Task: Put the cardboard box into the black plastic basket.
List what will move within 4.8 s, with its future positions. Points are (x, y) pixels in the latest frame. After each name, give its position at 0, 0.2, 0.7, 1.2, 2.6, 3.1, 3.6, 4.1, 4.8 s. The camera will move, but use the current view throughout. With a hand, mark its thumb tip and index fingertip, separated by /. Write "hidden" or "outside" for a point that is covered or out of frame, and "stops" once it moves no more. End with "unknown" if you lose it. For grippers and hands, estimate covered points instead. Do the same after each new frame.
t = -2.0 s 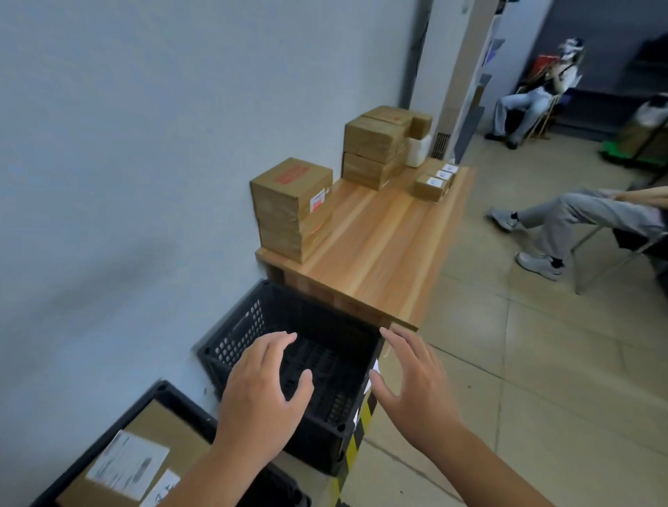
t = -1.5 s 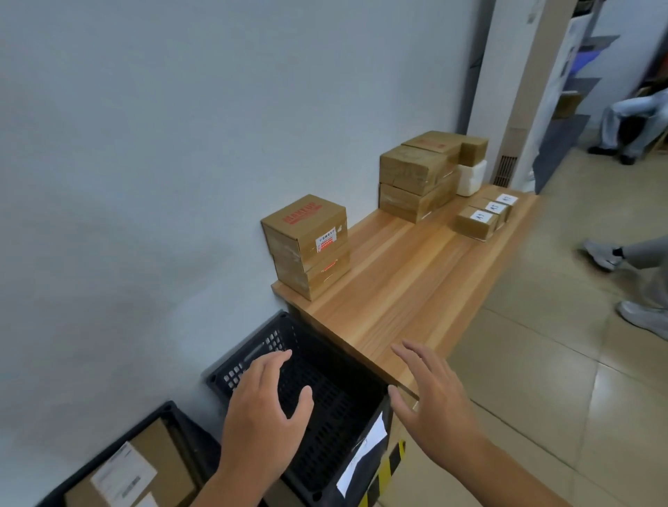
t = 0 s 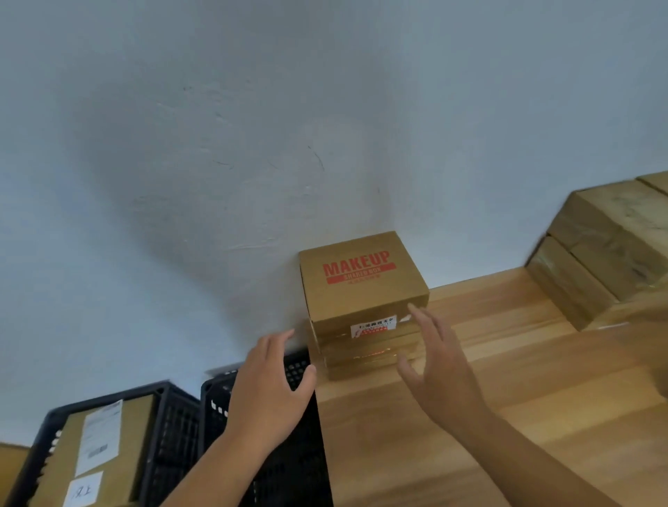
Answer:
brown MAKEUP cardboard box: (362, 285) (362, 285) (367, 282) (345, 310) outside outside hidden hidden outside
left hand: (316, 358)/(292, 322) (334, 344)/(307, 315) (342, 355)/(310, 304) (293, 388)/(245, 321) outside unknown
right hand: (398, 354)/(411, 302) (402, 326)/(430, 281) (398, 309)/(413, 287) (392, 324)/(403, 294) outside/(180, 484) outside unknown

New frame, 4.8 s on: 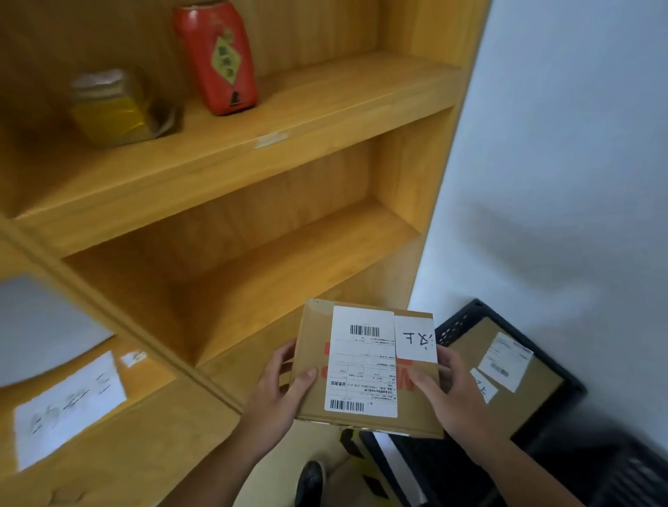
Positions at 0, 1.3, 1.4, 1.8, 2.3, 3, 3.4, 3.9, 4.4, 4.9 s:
brown MAKEUP cardboard box: (367, 368) (449, 418) (444, 428) (450, 437) (441, 433) (437, 436) (446, 455) stops
left hand: (314, 363)/(303, 334) (412, 391)/(415, 370) (410, 402)/(412, 383) (420, 408)/(422, 391) (422, 431)/(442, 410) (423, 437)/(436, 427) (482, 414)/(499, 396) (603, 478)/(651, 449) outside outside
right hand: (411, 367)/(426, 347) (471, 442)/(505, 444) (459, 444)/(497, 454) (457, 449)/(494, 470) (449, 453)/(488, 455) (435, 465)/(457, 462) (498, 443)/(531, 440) outside outside unknown

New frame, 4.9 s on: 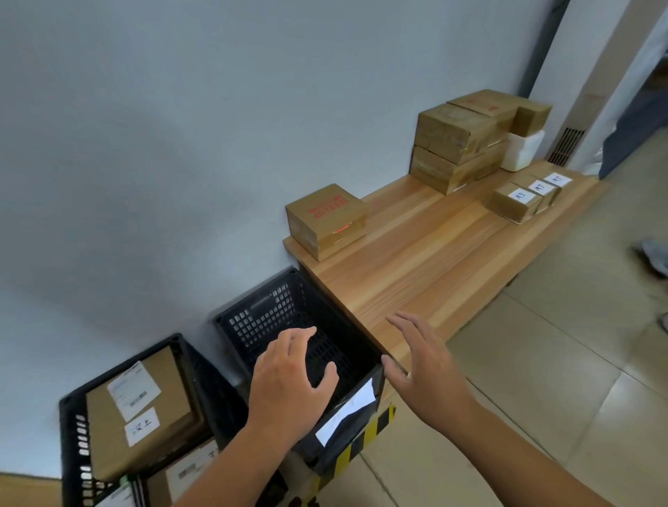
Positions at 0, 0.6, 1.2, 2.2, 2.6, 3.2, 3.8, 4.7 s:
brown MAKEUP cardboard box: (327, 221) (327, 221) (327, 221) (332, 218) (348, 223) (347, 230) (334, 250) (243, 490)
left hand: (335, 361)/(318, 325) (363, 280)/(343, 257) (338, 241)/(319, 229) (340, 232)/(311, 219) (347, 237)/(313, 202) (324, 224)/(298, 221) (326, 261)/(302, 261) outside
right hand: (383, 356)/(388, 315) (399, 284)/(398, 253) (374, 241)/(368, 219) (356, 213)/(358, 203) (365, 190)/(365, 194) (367, 214)/(367, 195) (357, 224)/(353, 213) (261, 433)/(235, 419)

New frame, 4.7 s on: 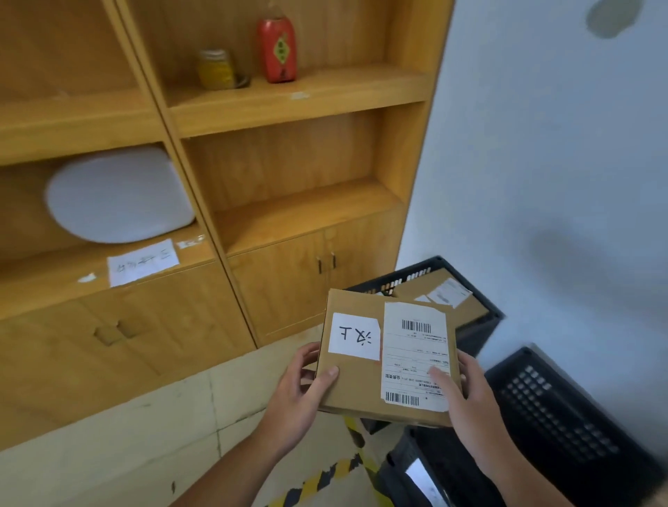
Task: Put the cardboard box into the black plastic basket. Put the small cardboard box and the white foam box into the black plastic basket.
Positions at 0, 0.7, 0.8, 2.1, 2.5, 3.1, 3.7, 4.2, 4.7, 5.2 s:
brown MAKEUP cardboard box: (388, 358) (264, 289) (265, 282) (384, 235) (387, 284) (392, 315) (400, 312) (400, 312) (400, 312) hidden
left hand: (328, 361)/(319, 339) (225, 305)/(221, 297) (227, 298)/(223, 290) (363, 234)/(365, 230) (366, 278)/(374, 271) (370, 310)/(377, 304) (379, 299)/(390, 287) (437, 264)/(459, 254) (439, 339)/(490, 335) outside
right hand: (425, 369)/(435, 348) (308, 296)/(314, 282) (307, 288)/(313, 275) (397, 261)/(413, 265) (394, 310)/(413, 318) (393, 339)/(410, 342) (397, 329)/(413, 330) (442, 275)/(480, 287) (446, 378)/(497, 420) outside

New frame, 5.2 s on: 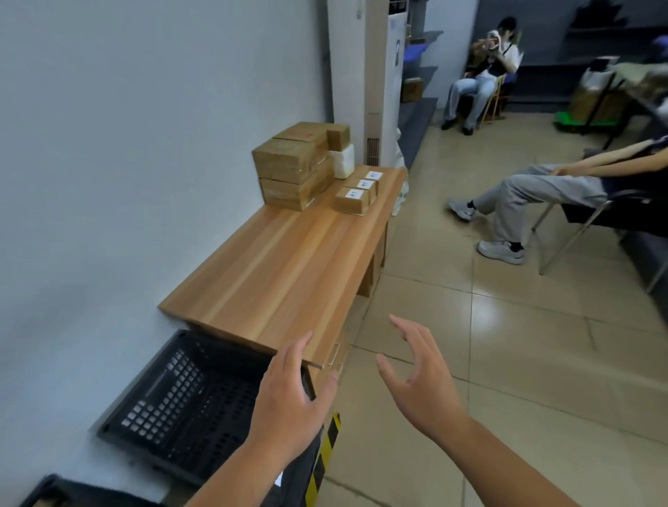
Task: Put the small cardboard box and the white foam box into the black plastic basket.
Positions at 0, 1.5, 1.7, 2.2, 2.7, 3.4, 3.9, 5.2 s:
small labeled cardboard box: (373, 180) (373, 180) (373, 180) (373, 180) (373, 180) (373, 180) (369, 178) (369, 153)
left hand: (343, 367)/(319, 324) (398, 201)/(384, 184) (407, 191)/(391, 181) (411, 173)/(397, 169) (387, 169)/(378, 169) (383, 176)/(375, 178) (385, 169)/(377, 175) (371, 145)/(362, 158)
right hand: (383, 353)/(396, 312) (418, 200)/(418, 182) (423, 187)/(420, 171) (424, 173)/(418, 159) (398, 162)/(388, 154) (386, 174)/(370, 166) (381, 172)/(370, 172) (380, 144)/(372, 141)

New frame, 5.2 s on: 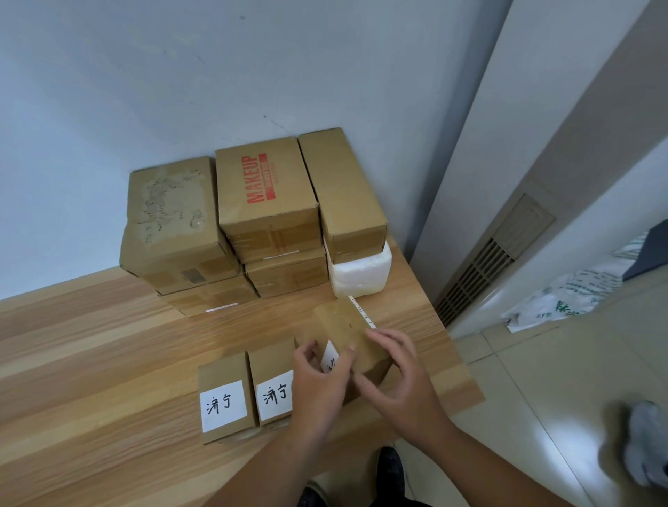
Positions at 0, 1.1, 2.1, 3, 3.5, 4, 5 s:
small labeled cardboard box: (353, 340) (295, 359) outside outside outside outside outside
left hand: (349, 343)/(320, 340) (281, 400)/(265, 394) outside outside outside unknown
right hand: (359, 371)/(368, 330) (314, 389)/(313, 353) outside outside outside outside outside

